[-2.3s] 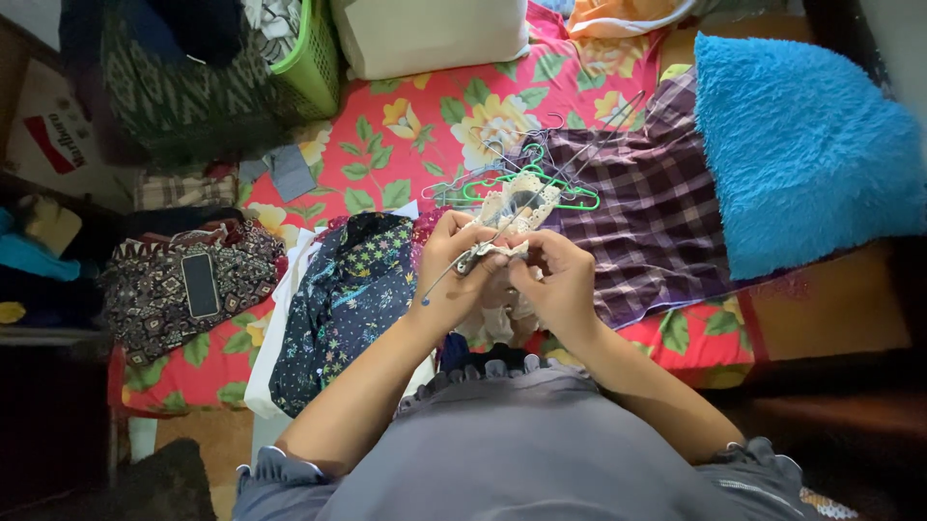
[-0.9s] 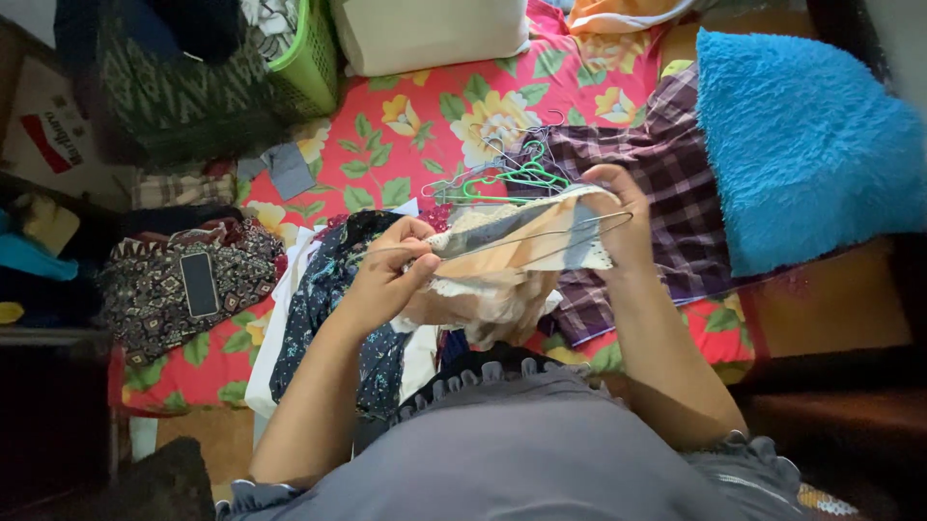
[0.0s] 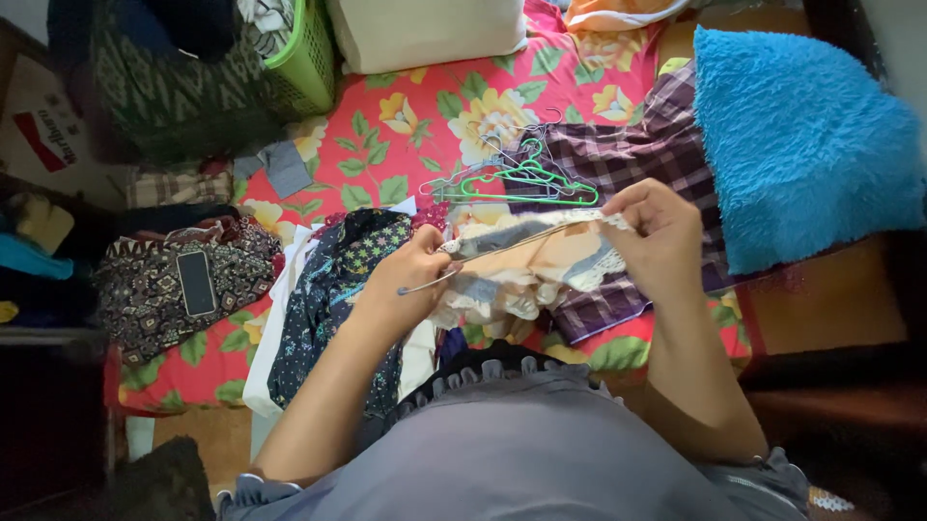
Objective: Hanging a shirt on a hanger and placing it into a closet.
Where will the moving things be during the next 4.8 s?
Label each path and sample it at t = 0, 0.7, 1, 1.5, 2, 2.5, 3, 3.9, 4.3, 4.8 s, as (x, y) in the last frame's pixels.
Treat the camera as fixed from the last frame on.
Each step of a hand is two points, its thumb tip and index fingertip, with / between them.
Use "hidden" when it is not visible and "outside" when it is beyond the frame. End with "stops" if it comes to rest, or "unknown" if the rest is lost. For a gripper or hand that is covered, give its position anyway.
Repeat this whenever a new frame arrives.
peach lace blouse with blue collar: (521, 268) (511, 260) (505, 273) (490, 222) (497, 222) (449, 231) (425, 195) (456, 166) (447, 177) (520, 156)
metal wire hanger with blue tip: (500, 249) (495, 201) (502, 185) (545, 145) (574, 121) (440, 101) (401, 20) hidden hidden hidden
left hand: (457, 271)/(449, 271) (490, 217)/(487, 204) (492, 198)/(494, 178) (419, 221)/(391, 155) (361, 211)/(356, 196) (351, 158)/(343, 155) (237, 62)/(239, 68) (257, 26)/(250, 41) (283, 57)/(265, 53) (319, 145)/(299, 115)
right hand: (596, 226)/(607, 215) (540, 220)/(526, 180) (478, 212)/(463, 191) (602, 93)/(594, 106) (648, 10)/(633, 21) (489, 24)/outside (621, 29)/(604, 19) outside/(665, 1) (610, 48)/(623, 30) outside

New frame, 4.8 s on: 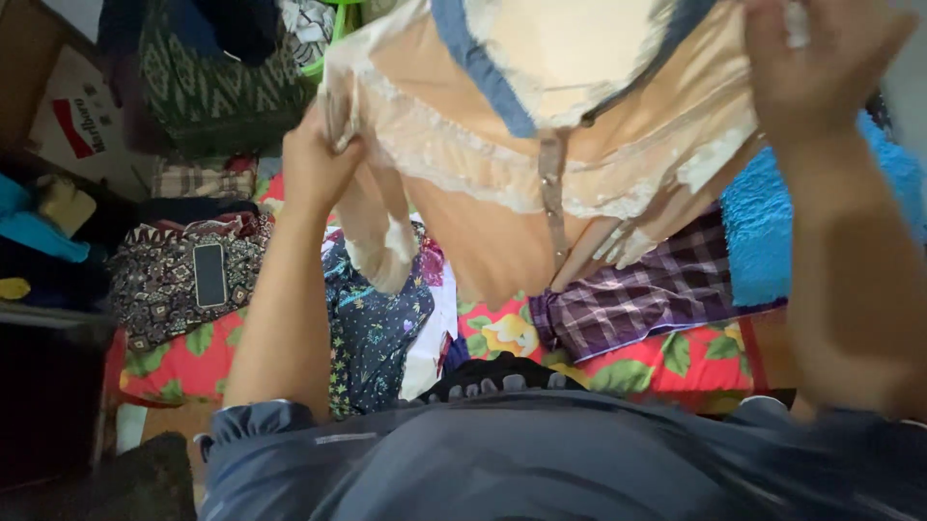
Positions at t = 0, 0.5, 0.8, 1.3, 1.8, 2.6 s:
peach lace blouse with blue collar: (550, 159) (589, 149) (583, 159) (521, 161) (509, 172) (504, 159)
metal wire hanger with blue tip: hidden hidden hidden (609, 47) (527, 60) (552, 42)
left hand: (359, 139)/(344, 111) (297, 206)/(304, 205) (243, 235)/(247, 233) (146, 219)/(141, 229) (439, 235)/(444, 217) (257, 146)/(245, 130)

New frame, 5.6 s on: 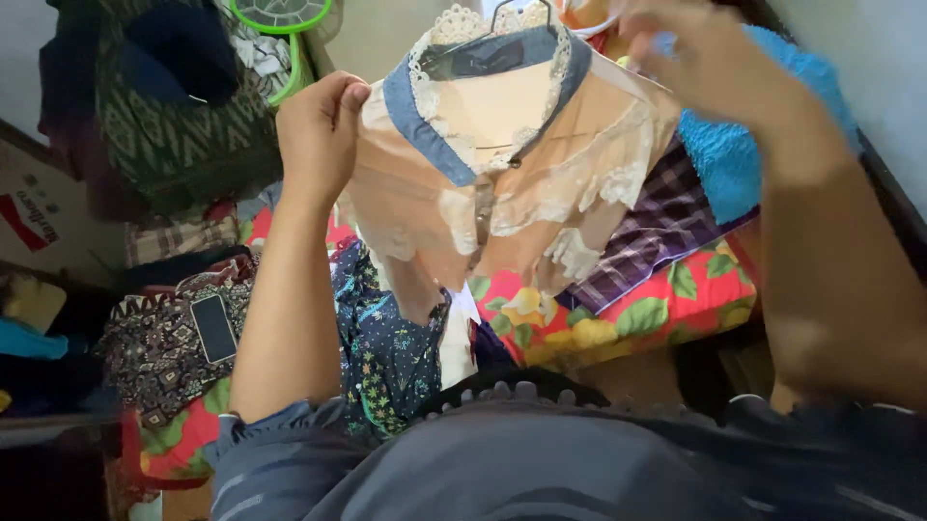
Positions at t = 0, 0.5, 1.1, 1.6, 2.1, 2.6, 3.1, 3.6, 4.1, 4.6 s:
peach lace blouse with blue collar: (490, 200) (531, 216) (623, 220) (573, 188) (584, 200) (605, 216) (619, 249) (647, 250) (725, 213) (750, 181)
metal wire hanger with blue tip: (495, 46) (567, 57) (709, 45) (604, 2) (646, 18) (738, 26) (763, 83) (837, 45) outside outside
left hand: (364, 84)/(361, 93) (436, 78)/(431, 87) (556, 45)/(551, 47) (462, 45)/(453, 48) (491, 44)/(486, 50) (545, 45)/(540, 43) (568, 83)/(566, 87) (607, 48)/(603, 54) outside outside
right hand: (632, 58)/(635, 41) (689, 123)/(695, 121) (833, 141)/(841, 144) (748, 72)/(757, 64) (771, 110)/(782, 105) (817, 167)/(828, 156) (832, 236)/(837, 219) (890, 244)/(916, 238) outside outside

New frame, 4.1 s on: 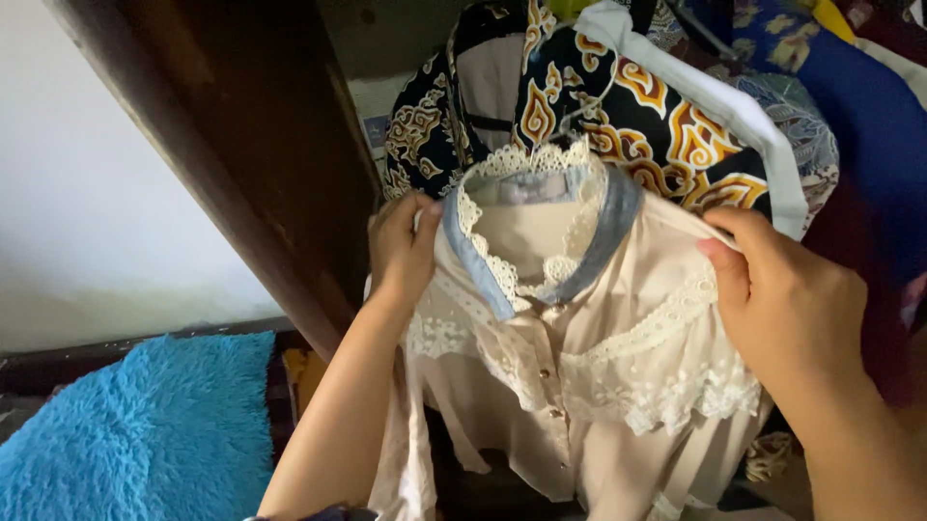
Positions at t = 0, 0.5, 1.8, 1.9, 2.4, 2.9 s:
peach lace blouse with blue collar: (550, 355) (548, 323) (514, 348) (513, 355) (528, 351) (571, 351)
metal wire hanger with blue tip: (550, 152) (512, 106) hidden hidden hidden hidden
left hand: (437, 208)/(433, 214) (411, 143)/(413, 150) (398, 207)/(389, 200) (406, 205)/(385, 188) (519, 194)/(470, 157) (604, 177)/(539, 140)
right hand: (703, 240)/(713, 222) (658, 177)/(669, 152) (573, 272)/(559, 233) (552, 286)/(508, 238) (534, 286)/(522, 234) (605, 268)/(603, 218)

